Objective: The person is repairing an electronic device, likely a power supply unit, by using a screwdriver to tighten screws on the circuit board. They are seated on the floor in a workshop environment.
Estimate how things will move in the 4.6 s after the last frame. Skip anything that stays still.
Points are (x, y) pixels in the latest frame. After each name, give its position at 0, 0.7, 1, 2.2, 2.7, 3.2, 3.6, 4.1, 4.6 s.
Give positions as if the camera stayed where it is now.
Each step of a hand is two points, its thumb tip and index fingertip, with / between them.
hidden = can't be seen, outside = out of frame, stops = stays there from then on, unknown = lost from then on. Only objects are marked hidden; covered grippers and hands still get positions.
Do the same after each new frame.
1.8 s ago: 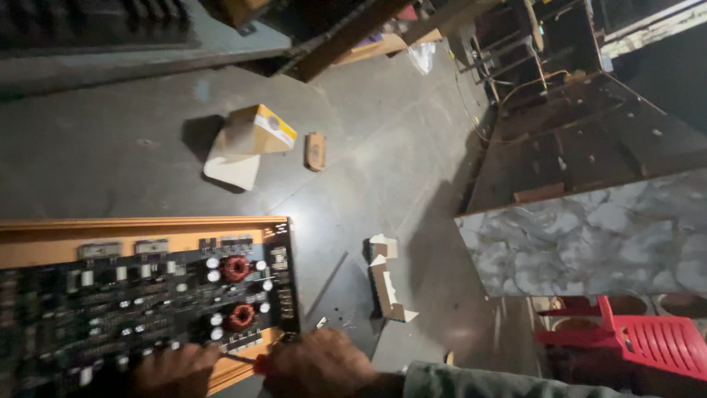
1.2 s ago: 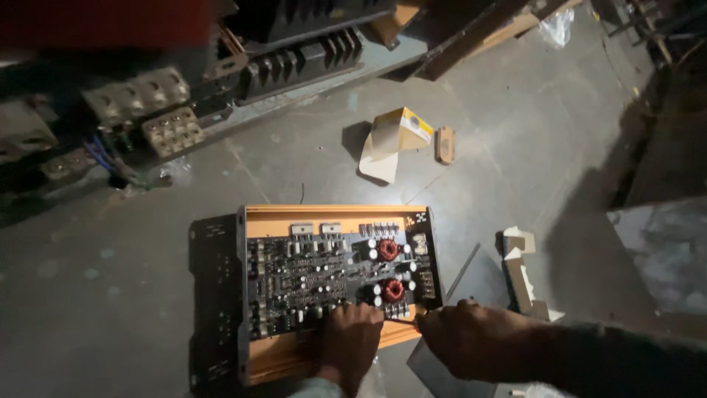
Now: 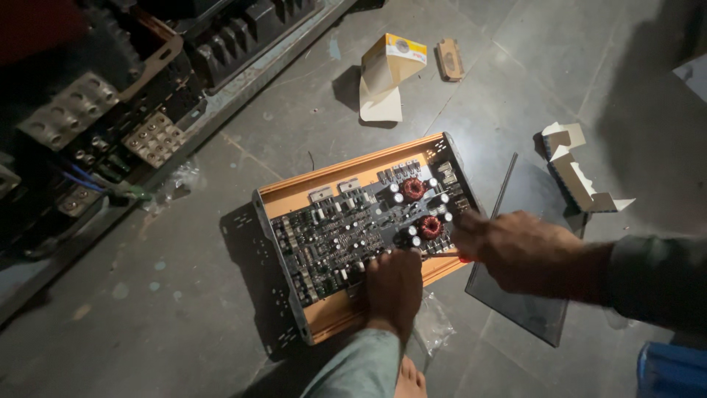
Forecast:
red-handled screwdriver: (466, 255) (468, 262) (460, 265) (456, 259) (456, 258) (450, 262) (455, 257) (451, 261) (450, 259)
right hand: (478, 262)/(467, 251) (491, 273)/(493, 263) (482, 274)/(487, 268) (457, 266)/(459, 247) (456, 256)/(459, 251) (473, 276)/(476, 262) (454, 261)/(463, 239) (465, 269)/(473, 268) (472, 270)/(452, 256)

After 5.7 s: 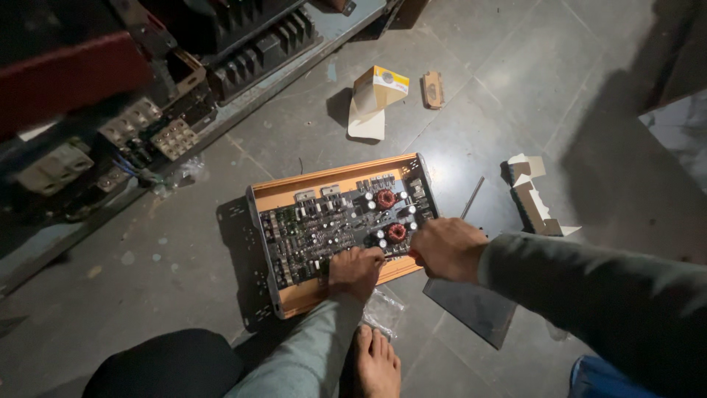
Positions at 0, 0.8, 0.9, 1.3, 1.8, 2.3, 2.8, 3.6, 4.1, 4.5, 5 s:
red-handled screwdriver: (416, 254) (416, 251) (423, 247) hidden hidden hidden hidden (509, 288) (472, 251) (468, 252) (492, 268)
left hand: (381, 258)/(376, 262) (388, 258)/(379, 258) (387, 251)/(381, 253) (397, 245)/(397, 238) (384, 260)/(385, 248) (389, 257)/(385, 253) (392, 253)/(387, 259) (388, 254)/(376, 255) (410, 275)/(388, 257) (400, 287)/(384, 276) (383, 289)/(365, 284)
right hand: (427, 262)/(424, 259) (429, 266)/(431, 256) (427, 268)/(430, 256) (413, 268)/(423, 271) (426, 256)/(440, 248) (426, 257)/(430, 245) (427, 254)/(443, 252) (495, 287)/(504, 285) (467, 262)/(473, 254) (466, 261)/(473, 255) (468, 272)/(468, 268)

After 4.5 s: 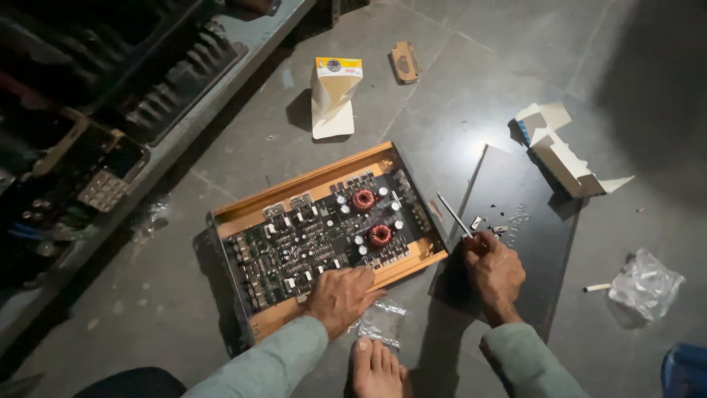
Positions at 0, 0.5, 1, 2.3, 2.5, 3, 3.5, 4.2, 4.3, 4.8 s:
red-handled screwdriver: (470, 237) (491, 253) (413, 323) (418, 346) (417, 344) (414, 338) (402, 343) (400, 348) (400, 345) (396, 327)
small screw: hidden (466, 258) (383, 334) (357, 279) (355, 278) (352, 267) (333, 273) (332, 282) stops
left hand: (385, 295)/(366, 286) (360, 303)/(342, 301) (379, 340)/(377, 334) (343, 282)/(350, 279) (343, 283)/(350, 279) (344, 277)/(346, 270) (331, 276)/(337, 267) (328, 281)/(337, 275) (326, 280)/(336, 275) (322, 274)/(332, 273)
right hand: (468, 248)/(477, 239) (463, 263)/(465, 257) (390, 337)/(383, 335) (431, 369)/(433, 350) (430, 365)/(430, 352) (424, 361)/(422, 340) (427, 351)/(415, 352) (423, 358)/(413, 350) (420, 361)/(412, 346) (417, 352)/(422, 316)

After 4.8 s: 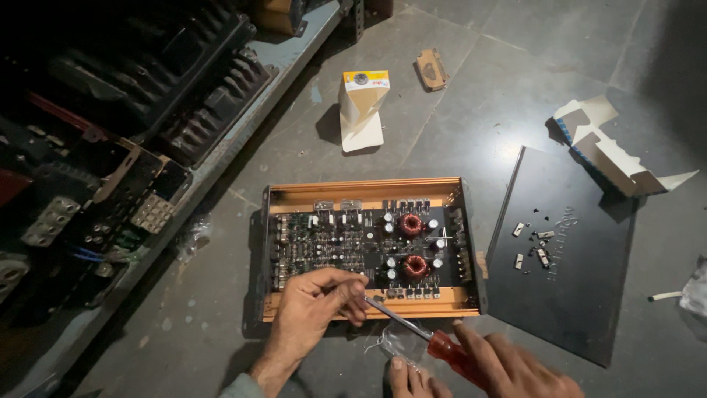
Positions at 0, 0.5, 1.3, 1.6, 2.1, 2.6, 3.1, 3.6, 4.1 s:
open orange amplifier chassis with circuit board: (370, 248) (370, 248) (370, 248) (370, 248) (370, 248) (370, 248) (359, 253) stops
red-handled screwdriver: (435, 342) (424, 341) (446, 314) (458, 306) (449, 310) (441, 307) (437, 291) (434, 275) (434, 265)
small screw: (360, 293) (354, 301) (392, 292) (423, 290) hidden hidden hidden hidden hidden
left hand: (355, 286)/(365, 285) (351, 289)/(359, 287) (383, 285)/(386, 285) (416, 282)/(417, 286) (426, 295)/(425, 294) (425, 298)/(422, 294) (418, 289)/(424, 293) (424, 298)/(422, 296) (425, 299)/(423, 297)
right hand: (460, 369)/(463, 330) (464, 354)/(469, 334) (485, 333)/(510, 302) (488, 331)/(513, 305) (464, 326)/(480, 306) (448, 318)/(455, 294) (442, 286)/(444, 259) (432, 263)/(435, 238) (429, 255)/(429, 229)

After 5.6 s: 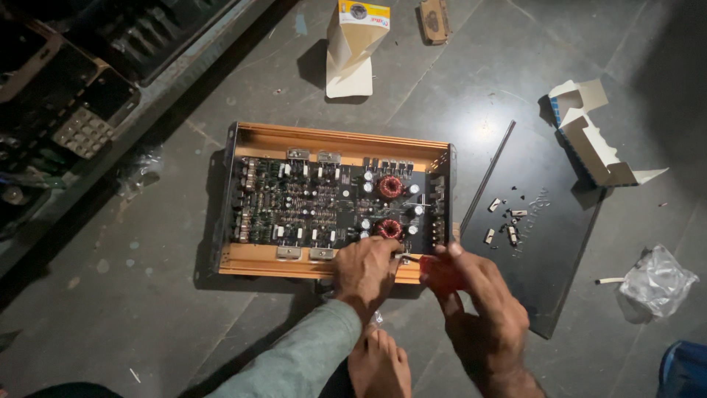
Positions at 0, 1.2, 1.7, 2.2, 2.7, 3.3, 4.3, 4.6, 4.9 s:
open orange amplifier chassis with circuit board: (338, 202) (335, 205) (333, 206) (332, 207) (333, 201) (303, 193) (318, 196) (321, 183) (316, 194)
red-handled screwdriver: (431, 264) (430, 266) (421, 268) (435, 271) (429, 259) (420, 242) (425, 233) (426, 230) (420, 246)
left hand: (402, 260)/(397, 250) (400, 259)/(397, 249) (399, 260)/(396, 254) (400, 261)/(397, 254) (392, 242)/(396, 244) (377, 223)/(379, 226) (385, 216)/(384, 221) (388, 215)/(387, 221) (393, 212)/(391, 219)
right hand: (433, 278)/(453, 243) (444, 280)/(461, 248) (431, 288)/(423, 253) (458, 293)/(466, 266) (465, 277)/(455, 257) (445, 265)/(443, 248) (442, 263)/(444, 248) (430, 239)/(440, 231) (415, 253)/(426, 243)

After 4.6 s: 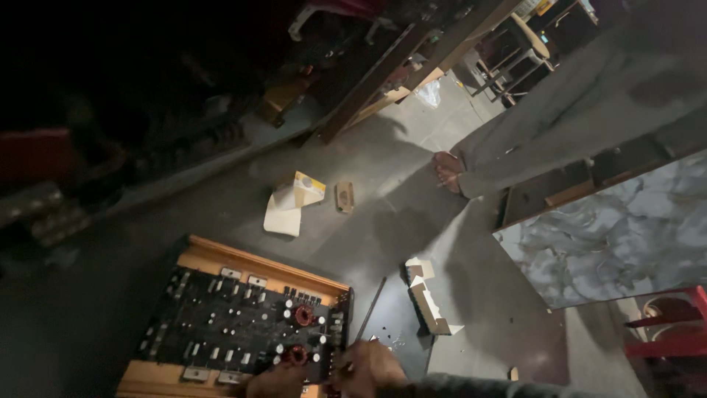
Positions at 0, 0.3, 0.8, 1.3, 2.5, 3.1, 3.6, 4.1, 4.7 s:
open orange amplifier chassis with circuit board: (243, 326) (237, 336) (253, 338) (238, 345) (245, 343) (243, 345) (245, 343) (234, 352) (241, 349)
red-handled screwdriver: (334, 381) (328, 397) outside outside outside outside (333, 394) outside hidden
left hand: (295, 364)/(293, 370) (300, 361)/(297, 368) (301, 368)/(298, 376) (289, 397)/(286, 391) outside/(294, 393) outside/(287, 395) outside/(294, 386) outside/(286, 392) outside/(292, 396)
right hand: (337, 390)/(345, 382) outside/(333, 395) outside/(329, 391) outside outside outside (329, 385)/(334, 386) outside outside

